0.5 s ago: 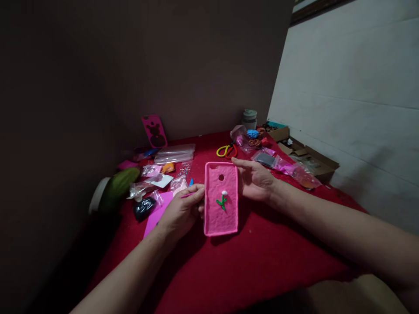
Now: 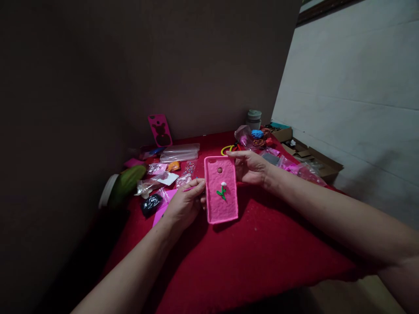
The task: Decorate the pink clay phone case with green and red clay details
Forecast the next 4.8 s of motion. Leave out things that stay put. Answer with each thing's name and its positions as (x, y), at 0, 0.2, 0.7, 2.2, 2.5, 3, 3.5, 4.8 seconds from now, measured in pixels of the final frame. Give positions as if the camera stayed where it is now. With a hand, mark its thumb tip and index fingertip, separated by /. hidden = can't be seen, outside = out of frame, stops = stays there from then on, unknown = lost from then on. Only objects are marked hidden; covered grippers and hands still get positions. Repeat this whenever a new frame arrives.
pink phone case with clay flower: (221, 189) (222, 189) (224, 165) (224, 184) (226, 189) (229, 198) (232, 206) (232, 206)
left hand: (209, 183)/(207, 190) (210, 182)/(207, 190) (197, 176)/(198, 172) (205, 180)/(207, 185) (204, 180)/(206, 183) (206, 181)/(208, 184) (206, 185)/(207, 182) (207, 198)/(207, 187)
right hand: (224, 151)/(217, 155) (223, 149)/(216, 153) (226, 133)/(219, 137) (218, 150)/(211, 155) unknown

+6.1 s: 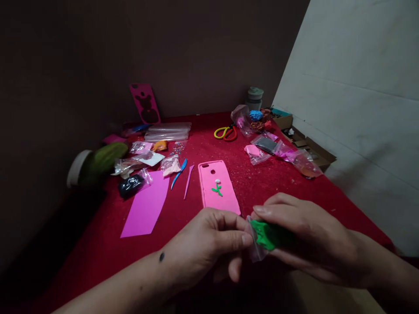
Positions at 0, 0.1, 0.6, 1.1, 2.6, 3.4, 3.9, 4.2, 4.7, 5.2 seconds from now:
small plastic bag of green clay: (266, 236) (267, 243) (267, 248) (262, 246) (255, 237) (255, 233) (258, 231) (258, 233) (254, 232) (257, 241)
left hand: (257, 236)/(256, 253) (261, 244)/(260, 264) (266, 254)/(258, 268) (258, 250)/(252, 264) (264, 262)/(246, 271) (255, 242)/(248, 258) (259, 255)/(255, 268) (254, 253)/(250, 265) (255, 248)/(249, 256) (251, 259)/(241, 271)
right hand: (273, 248)/(253, 215) (275, 254)/(253, 224) (273, 258)/(257, 223) (269, 257)/(253, 228) (266, 256)/(257, 262) (264, 246)/(257, 252) (265, 241)/(267, 264) (264, 240)/(266, 265) (259, 241)/(258, 261) (265, 255)/(266, 277)

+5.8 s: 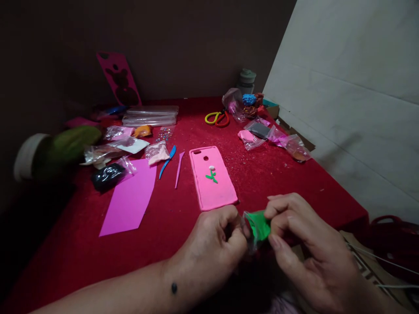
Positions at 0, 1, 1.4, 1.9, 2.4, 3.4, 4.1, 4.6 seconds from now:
small plastic bag of green clay: (258, 227) (268, 225) (266, 224) (267, 225) (267, 236) (264, 235) (268, 229) (267, 229)
left hand: (249, 232)/(247, 242) (257, 231)/(254, 239) (254, 234)/(251, 250) (249, 223)/(259, 233) (259, 244)/(274, 248) (251, 239)/(248, 255) (255, 235)/(261, 239) (254, 235)/(264, 237)
right hand: (275, 234)/(275, 245) (258, 229)/(255, 210) (262, 229)/(254, 208) (259, 232)/(264, 200) (270, 241)/(264, 221) (268, 240)/(262, 219) (265, 233)/(266, 210) (266, 233)/(265, 211)

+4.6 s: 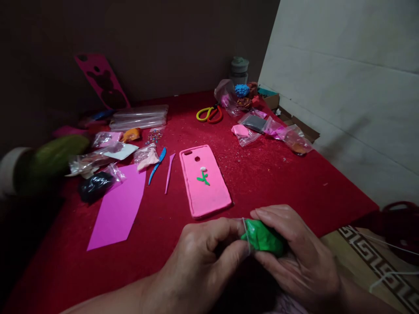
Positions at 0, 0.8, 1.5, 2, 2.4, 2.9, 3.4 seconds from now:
small plastic bag of green clay: (261, 237) (261, 236) (262, 236) (264, 235) (263, 233) (269, 217) (269, 174)
left hand: (247, 245)/(258, 246) (246, 244)/(255, 247) (245, 242)/(243, 251) (248, 240)/(245, 250) (246, 235)/(244, 247) (220, 209)/(224, 215) (169, 180)/(165, 177)
right hand: (260, 240)/(257, 218) (261, 239)/(257, 218) (260, 240)/(257, 215) (259, 240)/(257, 215) (256, 242)/(259, 215) (262, 222)/(261, 199) (272, 178)/(262, 166)

